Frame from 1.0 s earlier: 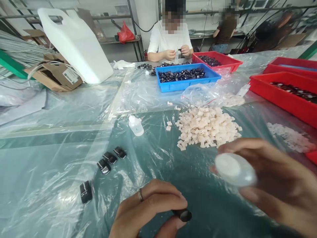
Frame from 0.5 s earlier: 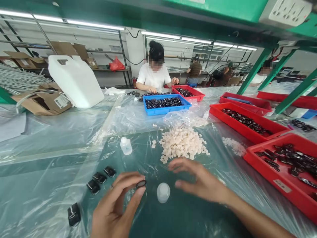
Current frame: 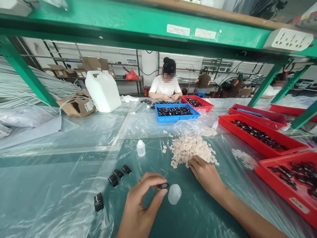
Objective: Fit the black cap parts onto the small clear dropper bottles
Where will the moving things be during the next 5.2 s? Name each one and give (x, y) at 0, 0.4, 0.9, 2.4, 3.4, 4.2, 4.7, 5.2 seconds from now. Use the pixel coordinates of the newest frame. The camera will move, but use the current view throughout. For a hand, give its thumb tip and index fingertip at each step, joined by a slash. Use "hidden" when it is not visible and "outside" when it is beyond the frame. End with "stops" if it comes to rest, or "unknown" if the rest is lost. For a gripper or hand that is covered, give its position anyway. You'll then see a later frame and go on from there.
black plastic cap part: (162, 186) (162, 190) (163, 194) hidden (166, 200) (162, 195) (237, 143) hidden
left hand: (163, 184)/(169, 185) (164, 188)/(169, 189) (165, 192)/(170, 192) unknown
right hand: (189, 168)/(190, 165) (187, 168)/(189, 167) (172, 191)/(173, 195) (229, 151)/(229, 151) (177, 196)/(174, 199) (173, 194)/(168, 191) (234, 140)/(233, 142) (213, 172)/(209, 166)

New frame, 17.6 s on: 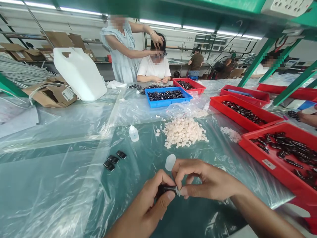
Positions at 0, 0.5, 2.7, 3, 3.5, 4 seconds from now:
black plastic cap part: (121, 155) (121, 155) (121, 155) (121, 155) (143, 155) (155, 162)
left hand: (173, 188)/(173, 198) (176, 194)/(175, 204) (148, 160)/(143, 177) (109, 148)/(105, 145) (143, 158)/(144, 154) (154, 164)/(159, 158)

